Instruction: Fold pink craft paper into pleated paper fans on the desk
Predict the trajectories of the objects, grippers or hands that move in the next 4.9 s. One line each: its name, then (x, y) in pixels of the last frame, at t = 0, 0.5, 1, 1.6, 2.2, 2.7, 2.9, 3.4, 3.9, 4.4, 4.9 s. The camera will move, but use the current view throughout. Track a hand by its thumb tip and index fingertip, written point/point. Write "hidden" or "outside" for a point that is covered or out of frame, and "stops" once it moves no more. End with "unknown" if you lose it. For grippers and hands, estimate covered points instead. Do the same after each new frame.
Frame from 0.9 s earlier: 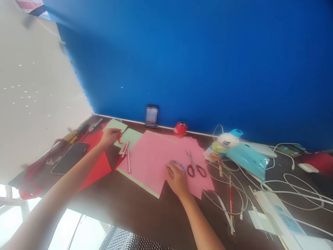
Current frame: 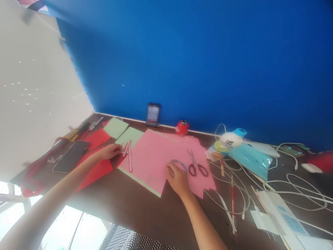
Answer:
red paper strip: (119, 149) (118, 156) (126, 153) (137, 150) (144, 155) (156, 153) (156, 153) (153, 149) (155, 151) (156, 151) (152, 149)
roll of double-sided tape: (178, 167) (179, 167) (178, 167) (177, 168) (167, 173) (153, 171) (152, 173) (152, 170) (156, 167) stops
long white-backed paper strip: (127, 148) (127, 148) (134, 151) (151, 157) stops
left hand: (123, 150)/(119, 153) (122, 158)/(116, 160) unknown
right hand: (169, 168)/(166, 167) (169, 168)/(165, 167) (169, 168)/(165, 167) (169, 167)/(165, 166) (166, 156)/(166, 158) (163, 156)/(163, 158) (163, 157)/(162, 159) (162, 157)/(157, 157) (161, 159)/(157, 155) stops

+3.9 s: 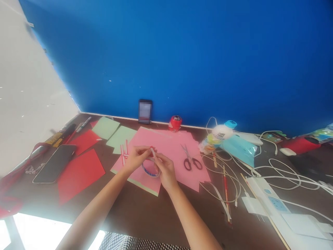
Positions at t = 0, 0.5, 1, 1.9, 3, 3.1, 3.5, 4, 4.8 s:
red paper strip: (149, 149) (150, 150) (146, 147) (140, 143) (146, 146) (145, 146) (142, 144) (141, 144) (139, 143)
roll of double-sided tape: (151, 167) (151, 167) (151, 167) (154, 163) stops
left hand: (152, 150)/(157, 151) (152, 149)/(157, 149) (152, 148)/(155, 152) (137, 136)/(140, 138) (148, 144)/(153, 143) (147, 144)/(152, 142) (140, 139)/(145, 136) (139, 138)/(143, 136) (145, 142)/(149, 138)

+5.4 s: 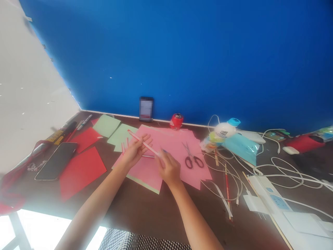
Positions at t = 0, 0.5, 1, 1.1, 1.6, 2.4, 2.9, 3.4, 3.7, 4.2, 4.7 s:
red paper strip: (143, 142) hidden hidden hidden (138, 161) (139, 161) (140, 159) (147, 162) (149, 160) (165, 145) (169, 147)
roll of double-sided tape: (165, 155) (164, 153) (164, 153) (164, 153) (177, 151) (176, 154) (184, 148) (186, 149) stops
left hand: (143, 138)/(147, 135) (152, 153)/(159, 146) (151, 154)/(158, 155) (152, 154)/(158, 155) (148, 144)/(149, 147) (145, 142)/(147, 144) (145, 141)/(147, 142) (149, 144)/(151, 143) (145, 142)/(148, 142) (162, 163)/(163, 163) (161, 162)/(161, 165)
right hand: (159, 156)/(157, 148) (161, 155)/(158, 153) (162, 155)/(159, 152) (161, 154)/(158, 153) (174, 153)/(169, 147) (172, 152)/(171, 154) (179, 152)/(177, 145) (151, 158)/(154, 154) (150, 161)/(152, 154) (165, 151)/(167, 154) (166, 151)/(169, 153)

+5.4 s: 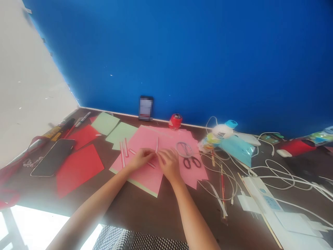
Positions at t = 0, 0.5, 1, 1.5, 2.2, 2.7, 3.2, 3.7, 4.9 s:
red paper strip: (157, 145) (150, 145) (148, 146) (151, 144) (147, 147) (149, 145) (147, 147) (147, 147) (162, 157)
left hand: (156, 153)/(159, 155) (154, 155)/(159, 156) (155, 155)/(159, 155) (154, 155)/(159, 157) (154, 157)/(159, 160) (154, 155)/(159, 158) (154, 157)/(158, 160) (153, 157)/(153, 163) (151, 162)/(152, 166)
right hand: (160, 154)/(156, 154) (160, 155)/(156, 155) (160, 155)/(156, 155) (159, 155)/(156, 155) (159, 155)/(155, 155) (159, 155)/(155, 155) (158, 155)/(155, 155) (158, 155)/(155, 154) (189, 150)/(187, 148)

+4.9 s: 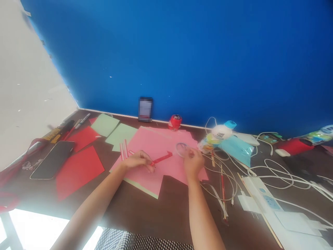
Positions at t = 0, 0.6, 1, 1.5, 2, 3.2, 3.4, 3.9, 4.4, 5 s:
red paper strip: (162, 158) (149, 159) (154, 160) (156, 162) (166, 159) (162, 151) (166, 149) (158, 153) (152, 161) (147, 166)
pink paper sheet with green edge: (143, 169) (143, 169) (143, 169) (143, 169) (143, 162) (145, 147) stops
long white-backed paper strip: (122, 153) (122, 153) (122, 153) (122, 153) (117, 150) (113, 152) stops
long white-backed paper strip: (132, 153) (132, 153) (132, 153) (132, 153) (145, 165) (136, 144) stops
short white-backed paper strip: (126, 148) (126, 148) (126, 148) (126, 148) (125, 145) (117, 143) (118, 143) stops
white tape backing strip: hidden (202, 143) (196, 158) stops
left hand: (151, 163)/(153, 167) (146, 159)/(147, 162) (147, 159)/(149, 164) (145, 160)/(150, 163) (136, 168)/(141, 157) (136, 158)/(138, 144) (133, 154)/(134, 143) (142, 168)/(145, 154) (134, 171)/(139, 172) (135, 174)/(137, 175)
right hand: (189, 150)/(187, 149) (190, 151)/(189, 146) (158, 161)/(155, 153) (159, 160)/(158, 162) (167, 152)/(167, 152) (163, 152)/(163, 147) (166, 151)/(166, 145) (160, 154)/(162, 151) (155, 158)/(157, 156) (151, 159)/(153, 159)

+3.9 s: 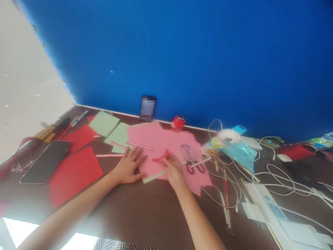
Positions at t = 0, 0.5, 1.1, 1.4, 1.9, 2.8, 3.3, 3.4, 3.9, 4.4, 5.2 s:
red paper strip: (161, 157) (155, 166) (150, 170) (149, 171) (149, 172) (151, 171) stops
left hand: (143, 172)/(146, 156) (136, 176)/(141, 176) (136, 179)/(139, 180) (136, 179)/(136, 181) (136, 180)/(140, 182) (135, 178)/(145, 178) (142, 171)/(145, 172) (143, 171)/(146, 171) (145, 176)/(147, 170) (144, 176)/(146, 172) (144, 175)/(148, 175)
right hand: (164, 158)/(166, 155) (158, 162)/(160, 160) (154, 164)/(155, 163) (153, 165)/(154, 164) (153, 165)/(154, 164) (156, 166)/(160, 162) (156, 168)/(158, 164) stops

